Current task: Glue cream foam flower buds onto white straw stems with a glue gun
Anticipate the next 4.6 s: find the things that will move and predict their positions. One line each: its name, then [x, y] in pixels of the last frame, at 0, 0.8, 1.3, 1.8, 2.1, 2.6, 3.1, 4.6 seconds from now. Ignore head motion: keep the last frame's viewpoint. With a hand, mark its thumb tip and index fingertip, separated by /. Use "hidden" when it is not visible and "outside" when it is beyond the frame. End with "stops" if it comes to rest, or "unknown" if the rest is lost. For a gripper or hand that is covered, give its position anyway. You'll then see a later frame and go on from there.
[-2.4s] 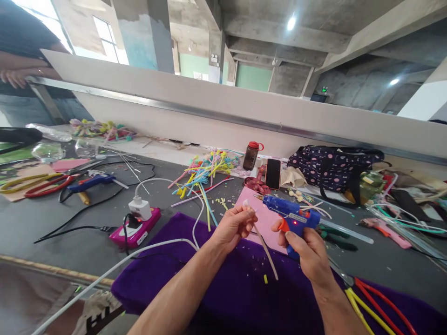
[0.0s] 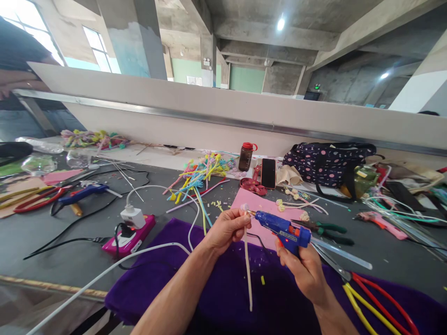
blue hot glue gun: [284, 229] [284, 229] [284, 228] [284, 229] [283, 229] [279, 215] [270, 214] [265, 213]
left hand: [251, 217]/[248, 223] [251, 217]/[248, 223] [251, 218]/[248, 224] [251, 218]/[248, 224] [251, 217]/[248, 225] [249, 217]/[246, 223] [251, 218]/[248, 224] [257, 223]/[254, 232]
right hand: [283, 252]/[280, 257] [283, 248]/[283, 261] [284, 248]/[282, 258] [284, 248]/[282, 258] [284, 249]/[282, 260] [280, 221]/[278, 226] [271, 219]/[269, 220] [262, 227]/[262, 229]

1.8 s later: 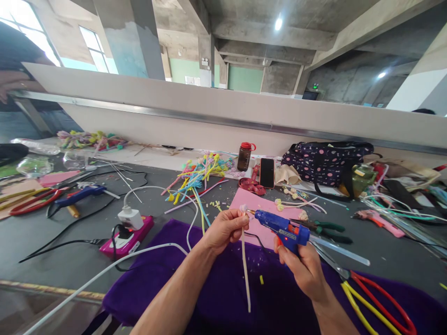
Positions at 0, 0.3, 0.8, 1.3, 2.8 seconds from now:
blue hot glue gun: [282, 228] [281, 228] [277, 215] [268, 214] [263, 213]
left hand: [249, 218]/[246, 224] [249, 217]/[246, 225] [247, 217]/[244, 223] [249, 218]/[247, 224] [255, 223]/[252, 232]
right hand: [282, 248]/[280, 257] [282, 249]/[281, 259] [279, 221]/[277, 225] [270, 218]/[267, 220] [260, 226]/[260, 229]

